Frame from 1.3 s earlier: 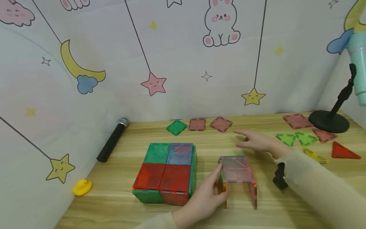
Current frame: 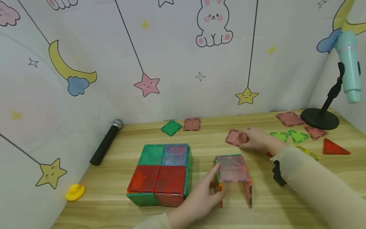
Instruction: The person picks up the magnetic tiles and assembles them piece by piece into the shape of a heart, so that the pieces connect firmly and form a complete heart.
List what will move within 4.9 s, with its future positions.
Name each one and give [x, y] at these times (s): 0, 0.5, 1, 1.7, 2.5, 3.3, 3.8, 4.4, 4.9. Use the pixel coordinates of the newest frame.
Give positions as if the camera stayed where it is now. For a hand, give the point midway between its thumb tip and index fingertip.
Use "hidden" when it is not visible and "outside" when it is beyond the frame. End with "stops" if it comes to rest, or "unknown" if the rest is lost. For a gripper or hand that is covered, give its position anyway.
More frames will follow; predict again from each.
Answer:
trapezoid magnetic tile assembly with orange and purple triangles: [233, 178] [232, 179] [233, 176] [234, 181] [237, 174] [246, 191] [246, 190] [242, 177] [244, 174]
pink square tile: [232, 169] [232, 169] [232, 169] [232, 168] [236, 164] [247, 187] [246, 186] [239, 161] hidden
pink square tile: [236, 137] [250, 131] [243, 184] [236, 195] [250, 186] [269, 192] [269, 190] hidden hidden
left hand: [219, 174] [219, 174] [224, 169] [220, 178] [225, 176] [232, 183] [231, 183] [227, 175] [228, 170]
right hand: [234, 140] [250, 126] [244, 171] [239, 186] [236, 172] [247, 185] [246, 185] [241, 161] [242, 163]

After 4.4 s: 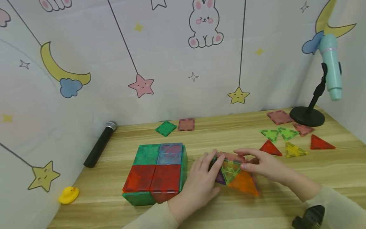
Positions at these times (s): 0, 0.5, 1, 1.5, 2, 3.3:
trapezoid magnetic tile assembly with orange and purple triangles: [235, 174] [237, 170] [237, 168] [238, 168] [237, 169] [205, 174]
left hand: [220, 172] [221, 167] [222, 165] [222, 161] [220, 160] [182, 174]
right hand: [234, 158] [234, 160] [237, 160] [239, 158] [238, 158] [208, 166]

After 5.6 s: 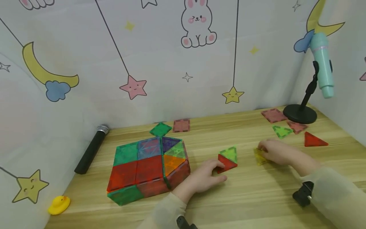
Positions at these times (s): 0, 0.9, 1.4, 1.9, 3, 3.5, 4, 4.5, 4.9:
red triangle tile: [226, 164] [218, 171] [215, 168] [215, 168] [213, 175] [216, 177] [217, 178] [219, 179] [220, 180]
red triangle tile: [313, 141] [313, 141] [302, 138] [293, 136] [265, 162] [257, 172] [246, 174] stops
yellow triangle tile: [260, 156] [233, 160] [229, 155] [229, 154] [216, 149] stops
light green triangle tile: [230, 154] [224, 162] [221, 162] [221, 162] [215, 158] [217, 157] stops
light green triangle tile: [281, 132] [281, 132] [281, 132] [274, 132] [239, 154] stops
pink triangle tile: [297, 127] [297, 127] [297, 127] [287, 131] [251, 151] [246, 158] [242, 157] stops
left hand: [223, 170] [218, 160] [218, 161] [218, 161] [215, 156] [217, 157] stops
right hand: [250, 151] [249, 139] unknown

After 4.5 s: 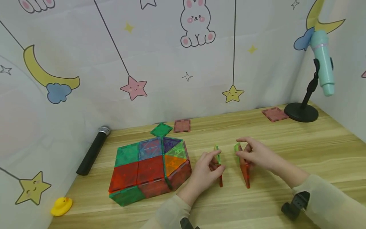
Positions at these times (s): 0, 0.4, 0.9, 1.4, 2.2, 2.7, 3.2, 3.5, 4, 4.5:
square box of magnetic tiles: [138, 170] [138, 170] [138, 170] [138, 170] [138, 170] [138, 170] [138, 170] [138, 170] [125, 169] [121, 168]
trapezoid magnetic tile assembly with orange and purple triangles: [176, 162] [176, 162] [176, 162] [176, 162] [176, 162] [176, 162] [176, 162] [176, 162] [163, 160] [157, 154]
pink square tile: [274, 114] [274, 114] [274, 114] [255, 122] [224, 134] [227, 142] [227, 145] stops
left hand: [219, 157] [219, 158] [220, 158] [220, 158] [217, 153] [219, 155] [218, 158] [212, 159] [195, 152] [190, 131]
right hand: [231, 146] [239, 135] [264, 124] unknown

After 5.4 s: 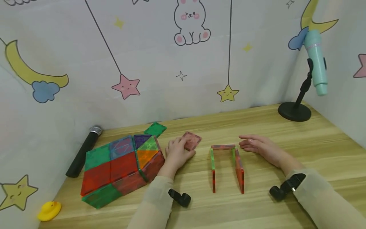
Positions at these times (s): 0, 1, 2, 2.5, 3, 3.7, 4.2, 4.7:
square box of magnetic tiles: [112, 170] [112, 170] [112, 170] [112, 170] [102, 172] stops
trapezoid magnetic tile assembly with orange and purple triangles: [149, 156] [149, 156] [149, 156] [149, 156] [138, 156] stops
pink square tile: [191, 141] [225, 149] [226, 157] [226, 157] [226, 158] [226, 158] [226, 158] hidden
green square tile: [155, 130] [155, 130] [155, 130] [155, 130] [154, 130] [189, 151] [194, 147] [223, 162]
left hand: [191, 143] [215, 152] [203, 143] [179, 138] [171, 132] [185, 147] [190, 144] [215, 158]
right hand: [240, 138] [229, 144] [224, 156] [224, 156] [225, 157] [224, 157] [224, 155] [221, 144]

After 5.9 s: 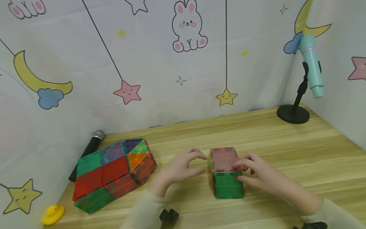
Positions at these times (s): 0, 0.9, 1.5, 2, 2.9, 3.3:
square box of magnetic tiles: [105, 175] [108, 173] [128, 170] [133, 171] stops
trapezoid magnetic tile assembly with orange and purple triangles: [140, 160] [141, 157] [151, 139] stops
pink square tile: [224, 159] [224, 159] [224, 158] [221, 157] [222, 166] [223, 169]
green square tile: [228, 185] [228, 185] [227, 185] [228, 182] [241, 170] [242, 173]
red triangle tile: [214, 184] [214, 184] [214, 184] [213, 182] [235, 188] [236, 191]
light green triangle tile: hidden hidden hidden [210, 166] [224, 183] [224, 187]
left hand: [201, 163] [119, 170] [157, 162] [181, 161] [210, 165] [212, 170]
right hand: [231, 171] [228, 166] [228, 166] [227, 161] [223, 166] [223, 170]

